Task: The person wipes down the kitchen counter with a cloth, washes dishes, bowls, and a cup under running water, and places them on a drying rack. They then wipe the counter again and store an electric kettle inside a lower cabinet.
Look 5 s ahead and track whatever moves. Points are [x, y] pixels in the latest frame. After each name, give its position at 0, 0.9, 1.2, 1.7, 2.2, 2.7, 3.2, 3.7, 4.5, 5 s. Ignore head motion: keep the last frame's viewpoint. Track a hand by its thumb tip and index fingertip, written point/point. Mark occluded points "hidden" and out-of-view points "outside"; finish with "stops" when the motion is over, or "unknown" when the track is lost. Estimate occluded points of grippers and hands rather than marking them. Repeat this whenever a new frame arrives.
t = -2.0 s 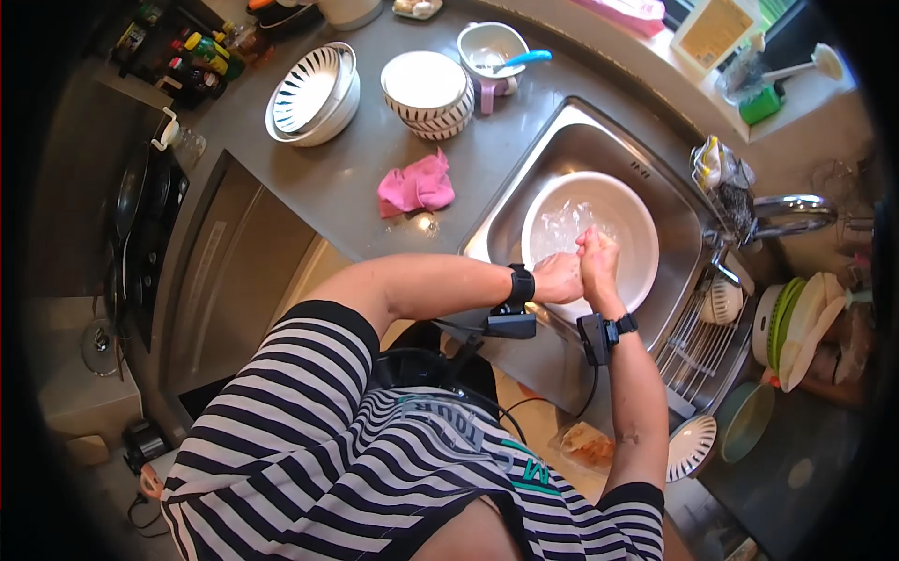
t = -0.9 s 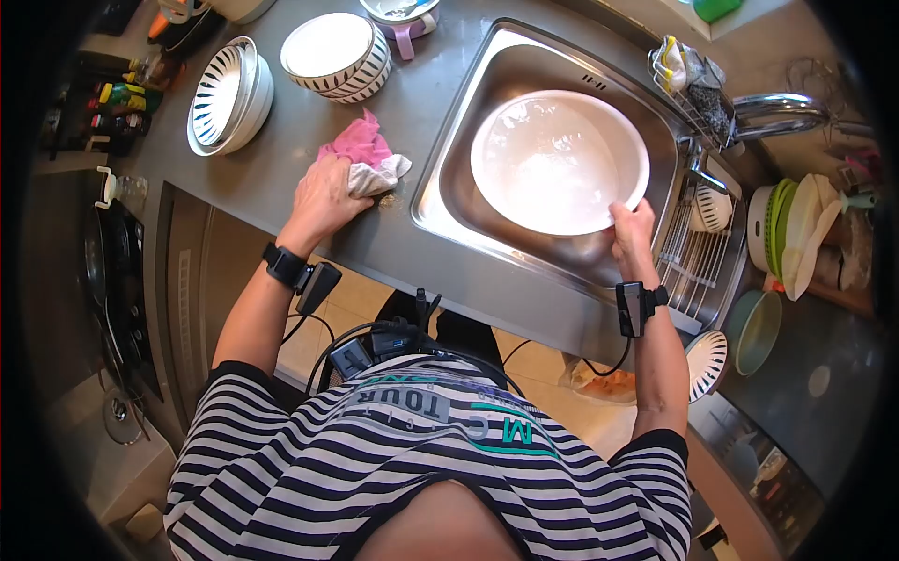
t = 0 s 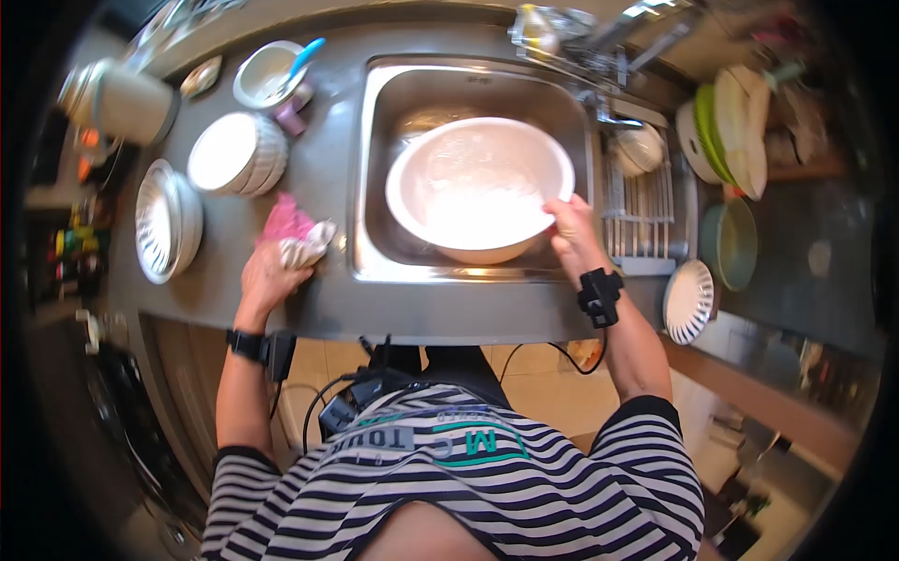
large pale pink plastic basin: [480, 188] [570, 191] [581, 180] [544, 184] [428, 174] [392, 169] [383, 185] [377, 202] [338, 226] [345, 224]
left hand: [307, 276]/[293, 252] [309, 261]/[294, 239] [310, 262]/[292, 239] [308, 260]/[293, 238] [308, 262]/[288, 241] [305, 259]/[288, 235] [300, 261]/[288, 240] [300, 273]/[294, 248] [244, 296]/[233, 256] [252, 308]/[235, 271]
right hand: [545, 205]/[549, 190] [626, 273]/[619, 258] [631, 269]/[626, 259] [610, 268]/[593, 245] [513, 260]/[499, 246] [488, 260]/[472, 249] [480, 259]/[459, 244] [472, 265]/[456, 250] [502, 171]/[498, 175] [474, 170]/[475, 165]

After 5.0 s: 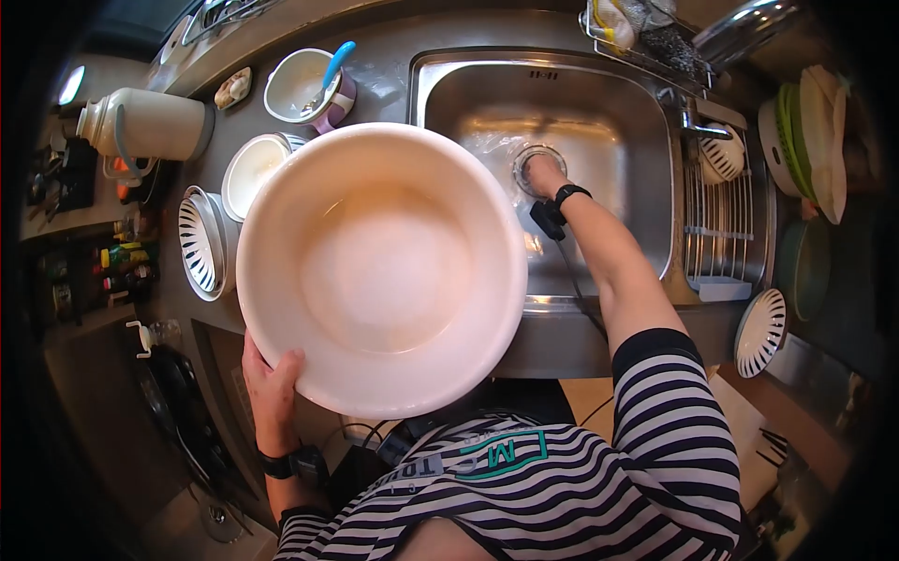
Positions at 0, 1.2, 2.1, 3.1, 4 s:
large pale pink plastic basin: [381, 269] [444, 240] [515, 177] [521, 186] [521, 186]
small white bowl with dark stripes: [257, 174] [257, 174] [257, 174] [257, 174] [329, 155]
small white bowl with dark stripes: [271, 182] [271, 182] [271, 182] [271, 182] [333, 160]
left hand: [292, 351]/[274, 311] [321, 299]/[312, 252] [445, 199]/[437, 174] [223, 250]/[230, 244] [299, 205]/[278, 135]
right hand: [526, 175]/[528, 169] [709, 349]/[714, 337] [677, 221]/[684, 199] [549, 252]/[550, 224] [354, 164]/[392, 144]

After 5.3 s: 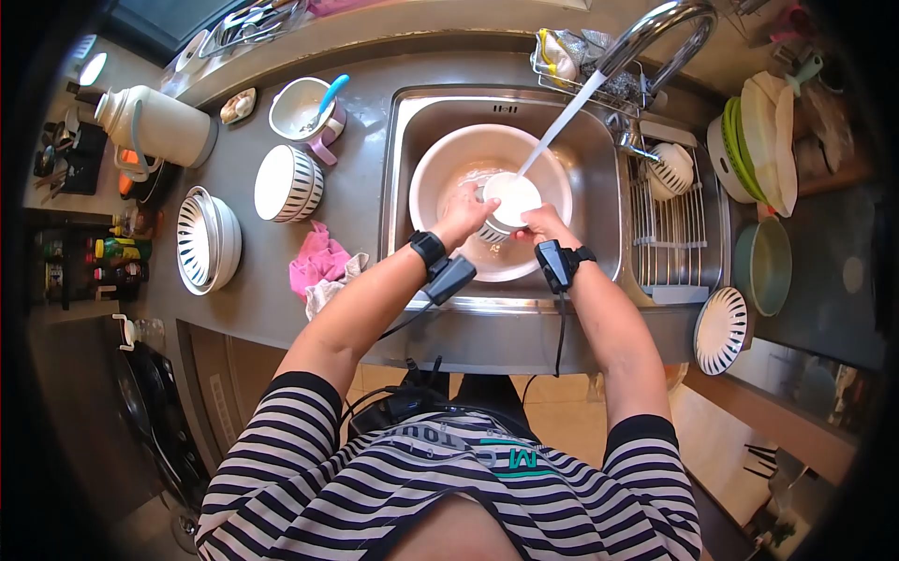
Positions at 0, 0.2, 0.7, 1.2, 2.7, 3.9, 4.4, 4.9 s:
small white bowl with dark stripes: [510, 199] [499, 193] [494, 181] [495, 187] [656, 255] stops
small white bowl with dark stripes: [501, 215] [496, 203] [493, 191] [493, 198] [486, 193] [519, 195] [664, 240] [671, 259]
left hand: [494, 202]/[475, 178] [489, 207]/[479, 187] [490, 206]/[483, 182] [493, 200]/[496, 186] [474, 215]/[474, 183] [497, 209]/[496, 205] [327, 207]/[339, 207] [274, 211]/[285, 209]
right hand: [517, 215]/[512, 204] [501, 212]/[501, 204] [506, 188]/[496, 190] [515, 184]/[502, 166] [546, 214]/[554, 204] [523, 201]/[532, 168] [656, 255]/[687, 221] [665, 273]/[688, 235]

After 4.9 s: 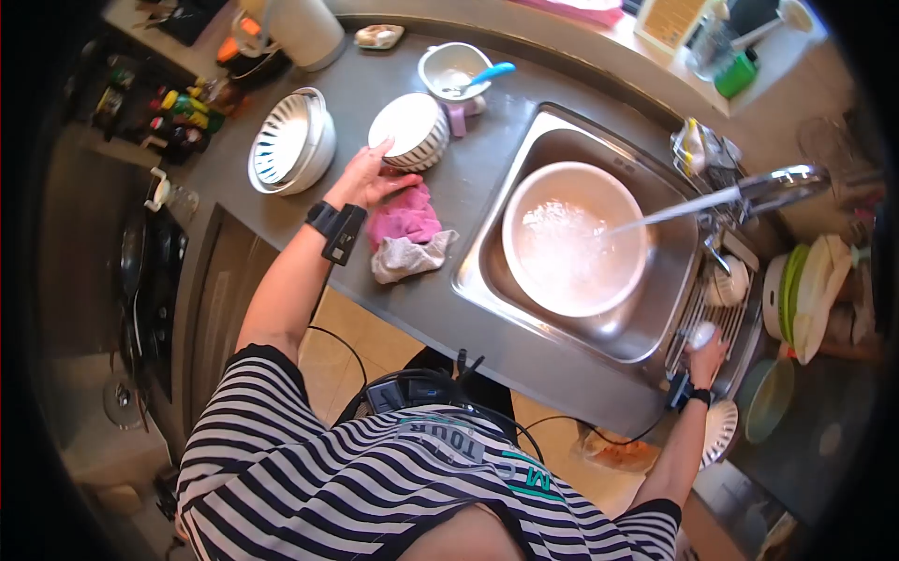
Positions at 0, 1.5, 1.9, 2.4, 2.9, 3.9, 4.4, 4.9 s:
small white bowl with dark stripes: [407, 130] [579, 234] [594, 216] [600, 210] [596, 219] [705, 315] [707, 332] [707, 332]
small white bowl with dark stripes: [420, 143] [567, 247] [585, 227] [587, 204] [589, 232] [561, 232] [586, 210] [599, 224]
left hand: [392, 137]/[396, 141] [563, 218]/[563, 227] [573, 232]/[564, 206] [575, 222]/[573, 192] [581, 227]/[587, 218] [541, 235]/[544, 225] [565, 224]/[572, 204] [583, 240]/[589, 238]
right hand: [689, 348]/[720, 323] [592, 244]/[585, 235] [588, 240]/[597, 225] [591, 225]/[583, 223] [623, 226]/[605, 207] [685, 329]/[720, 302] [619, 241]/[624, 231] [617, 224]/[608, 212]

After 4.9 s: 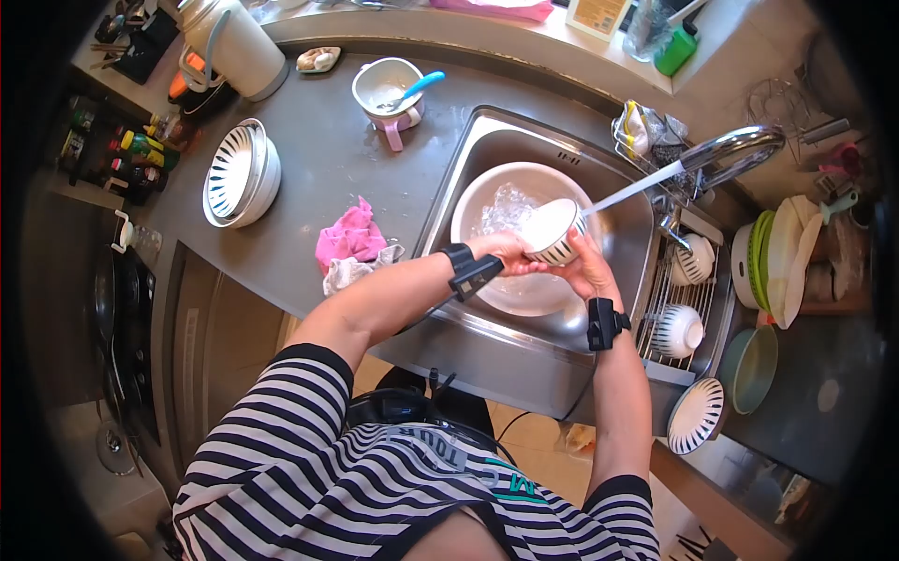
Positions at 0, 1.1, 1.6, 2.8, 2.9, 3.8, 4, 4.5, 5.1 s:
small white bowl with dark stripes: [553, 231] [684, 337] [689, 330] stops
purple handled cup: [396, 116] [396, 116] [404, 125] [562, 233] [561, 233] [570, 233] [614, 240] [723, 245] [701, 251]
white handled cup: [388, 87] [388, 87] [395, 93] [507, 240] [498, 235] [496, 193] [514, 207] [516, 225] [511, 232]
blue-handled utensil: [414, 90] [414, 90] [420, 99] [486, 259] [479, 254] [478, 220] [496, 228] [499, 242] [501, 254]
left hand: [541, 249]/[548, 246] [368, 115]/[349, 129] [388, 114]/[392, 110] [499, 242]/[501, 235] [490, 240]/[491, 230] [480, 202]/[477, 180] [494, 212]/[492, 192] [499, 229]/[499, 211] [497, 236]/[497, 221]
right hand: [571, 230]/[562, 218] [675, 350]/[712, 320] [667, 260]/[669, 261] [557, 236]/[577, 227] [557, 233]/[577, 228] [578, 255]/[601, 221] [612, 282]/[645, 245] [714, 268]/[735, 253] [701, 262]/[715, 249]

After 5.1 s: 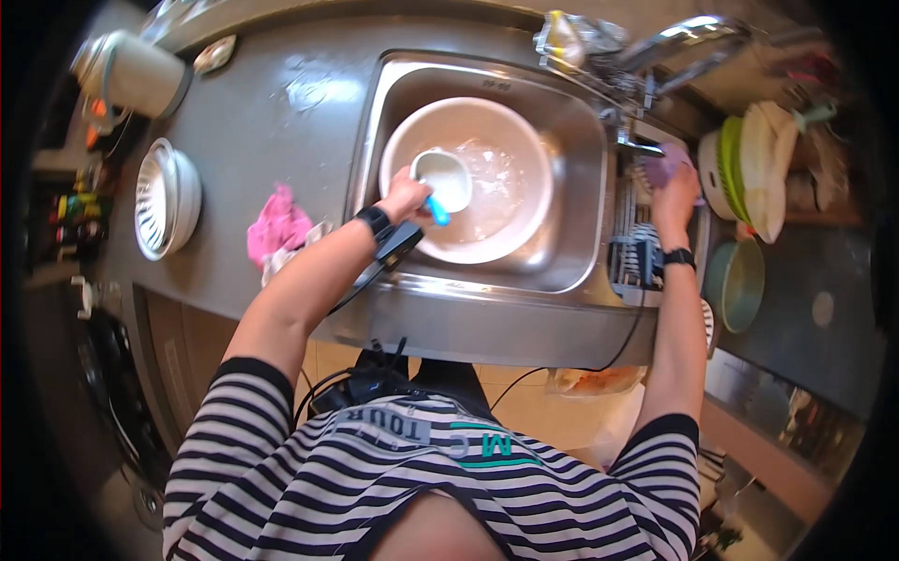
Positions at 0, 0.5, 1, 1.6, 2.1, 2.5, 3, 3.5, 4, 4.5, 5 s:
purple handled cup: [666, 168] [672, 186] [672, 186] [672, 186] hidden hidden hidden hidden hidden hidden hidden
white handled cup: [441, 181] [460, 169] [459, 203] [507, 224] [568, 166] [486, 174] [325, 204] [263, 438] [310, 439] [308, 431] hidden
blue-handled utensil: [434, 206] [458, 211] [474, 211] [544, 207] [603, 206] [493, 287] [342, 387] [252, 440] [290, 445] [281, 447] hidden
black-fronted dish drawer: hidden hidden hidden [308, 515] [308, 515] [308, 515] [308, 515] [313, 511] [313, 473] [308, 483] [316, 483]
left hand: [430, 187]/[427, 171] [443, 187]/[440, 160] [459, 208]/[445, 201] [503, 209]/[464, 196] [322, 327]/[324, 304] [331, 439]/[337, 434] [340, 473]/[341, 467] [331, 455]/[331, 452] [327, 400]/[326, 397] [328, 410]/[329, 407] [357, 454]/[350, 450]
right hand: [668, 180]/[682, 164] [553, 190]/[555, 169] [495, 209]/[494, 208] [514, 225]/[514, 228] [578, 182]/[569, 190] [504, 217]/[511, 212] [343, 223]/[339, 208] [254, 427]/[245, 426] [295, 431]/[286, 430] [277, 432]/[268, 432] [325, 398]/[322, 395]

